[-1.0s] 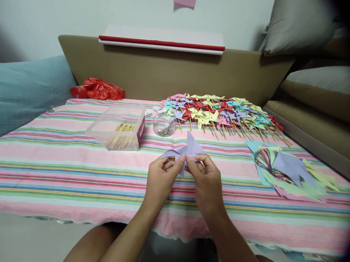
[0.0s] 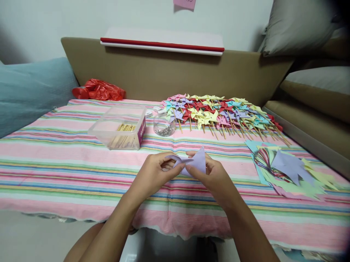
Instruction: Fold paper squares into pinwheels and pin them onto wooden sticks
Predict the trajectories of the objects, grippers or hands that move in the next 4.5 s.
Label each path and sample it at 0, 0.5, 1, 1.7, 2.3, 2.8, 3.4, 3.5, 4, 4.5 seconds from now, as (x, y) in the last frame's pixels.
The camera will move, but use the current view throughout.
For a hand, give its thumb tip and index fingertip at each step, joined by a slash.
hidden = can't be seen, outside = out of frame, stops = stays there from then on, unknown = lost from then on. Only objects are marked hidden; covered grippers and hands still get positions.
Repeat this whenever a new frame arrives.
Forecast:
purple paper pinwheel: (190, 162) (192, 152) (188, 154) (176, 148) (184, 150) (185, 151) (190, 152) (190, 151) (188, 150) (187, 148)
left hand: (187, 165)/(184, 168) (192, 158)/(189, 158) (187, 154)/(185, 160) (176, 149)/(172, 156) (184, 153)/(180, 162) (185, 153)/(179, 163) (189, 157)/(183, 160) (190, 158)/(187, 157) (187, 157)/(186, 166) (186, 153)/(179, 165)
right hand: (186, 164)/(185, 160) (190, 154)/(189, 153) (186, 156)/(185, 153) (185, 160)/(181, 161) (189, 157)/(190, 159) (187, 157)/(191, 158) (190, 156)/(187, 155) (193, 154)/(189, 152) (190, 155)/(186, 153) (189, 152)/(187, 151)

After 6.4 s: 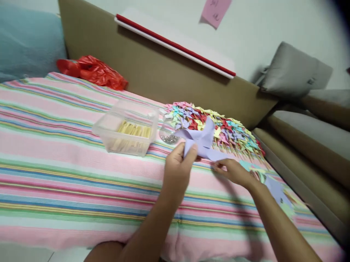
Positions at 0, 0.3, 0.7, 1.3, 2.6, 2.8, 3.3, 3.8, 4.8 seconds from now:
purple paper pinwheel: (200, 143) (201, 143) (208, 148) (209, 151) (236, 172) (236, 171) (234, 170) (237, 176) (235, 171)
small metal pin: hidden (212, 172) hidden hidden (234, 175) (235, 175) hidden hidden hidden
left hand: (198, 145)/(200, 148) (204, 145)/(201, 146) (211, 151)/(208, 152) (212, 154)/(207, 157) (232, 176)/(230, 181) (231, 176)/(230, 181) (229, 174)/(228, 182) (229, 177)/(229, 183) (147, 120)/(137, 124)
right hand: (215, 168)/(216, 171) (224, 174)/(219, 165) (215, 179)/(211, 170) (219, 178)/(213, 174) (236, 179)/(234, 178) (238, 178)/(235, 177) (238, 176)/(243, 171) (236, 175)/(232, 170) (236, 169)/(230, 165)

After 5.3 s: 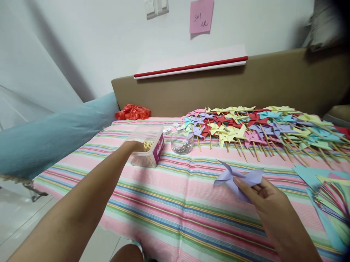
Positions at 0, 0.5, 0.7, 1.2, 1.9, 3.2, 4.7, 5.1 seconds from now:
purple paper pinwheel: (237, 179) (240, 174) (273, 193) (280, 220) (284, 224) (270, 219) (180, 150) (218, 129)
wooden stick: hidden (167, 150) (199, 172) (230, 188) (233, 192) (250, 205) (188, 172) (221, 153)
small metal pin: hidden hidden hidden (260, 190) (260, 192) hidden (181, 149) (217, 128)
left hand: (147, 155)/(144, 153) (167, 148)/(167, 158) (203, 184)/(207, 195) (227, 201)/(237, 220) (231, 211)/(229, 219) (221, 211)/(233, 220) (191, 172)/(191, 176) (195, 180)/(197, 175)
right hand: (234, 179)/(235, 174) (239, 178)/(236, 172) (272, 189)/(261, 188) (291, 213)/(280, 214) (294, 222)/(288, 217) (291, 215)/(286, 217) (194, 186)/(191, 194) (222, 156)/(217, 167)

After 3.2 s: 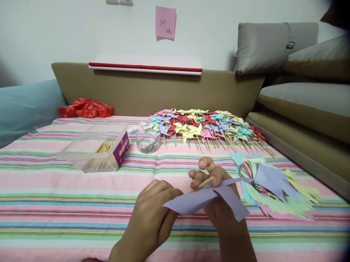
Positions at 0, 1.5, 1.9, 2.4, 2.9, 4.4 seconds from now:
purple paper pinwheel: (211, 196) (145, 150) (180, 129) (171, 108) (169, 112) (169, 112)
purple paper square with slits: (275, 181) (275, 181) (275, 181) (275, 181) (266, 184) (155, 181)
wooden stick: (198, 188) (150, 170) (181, 149) (178, 112) hidden hidden
small metal pin: hidden (144, 149) (177, 127) hidden hidden hidden
left hand: (177, 200)/(185, 204) (153, 170)/(154, 175) (156, 178)/(160, 173) unknown
right hand: (215, 186)/(214, 188) (155, 183)/(153, 192) (181, 152)/(178, 162) (177, 111)/(180, 110) (242, 157)/(245, 153) (158, 179)/(159, 181)

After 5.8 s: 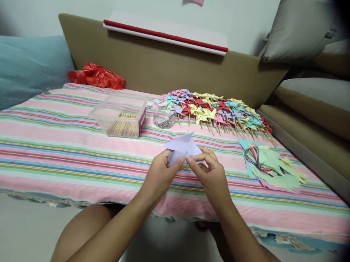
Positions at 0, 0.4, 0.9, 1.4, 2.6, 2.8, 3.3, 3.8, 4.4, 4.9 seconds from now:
purple paper square with slits: (184, 148) (184, 149) (187, 154) (195, 155) (176, 147) (176, 146) (180, 145) (181, 146) (180, 147) (185, 155)
left hand: (188, 156)/(186, 156) (187, 156)/(186, 157) (188, 159)/(189, 151) (192, 165)/(185, 149) (173, 148)/(170, 158) (174, 148)/(170, 157) (180, 151)/(176, 159) (182, 152)/(177, 160) (182, 154)/(176, 159) (183, 159)/(177, 164)
right hand: (188, 159)/(189, 162) (188, 160)/(189, 163) (195, 155)/(193, 149) (195, 155)/(191, 151) (183, 164)/(190, 151) (180, 164)/(180, 160) (184, 155)/(185, 157) (184, 154)/(186, 158) (183, 155)/(186, 158) (187, 158)/(183, 153)

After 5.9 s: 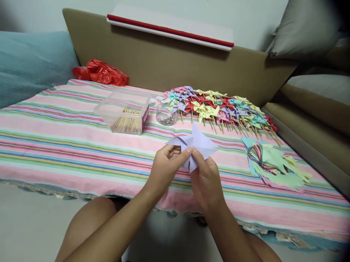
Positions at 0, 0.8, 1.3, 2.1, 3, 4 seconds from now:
purple paper square with slits: (194, 147) (176, 143) (184, 145) (188, 145) (192, 156) (179, 144)
left hand: (194, 149)/(189, 151) (177, 139)/(174, 148) (184, 145)/(184, 151) (191, 149)/(179, 161) (190, 155)/(186, 154) (179, 142)/(178, 149)
right hand: (193, 147)/(192, 145) (183, 158)/(182, 148) (191, 150)/(190, 151) (192, 150)/(191, 152) (191, 156)/(189, 151) (196, 150)/(203, 140)

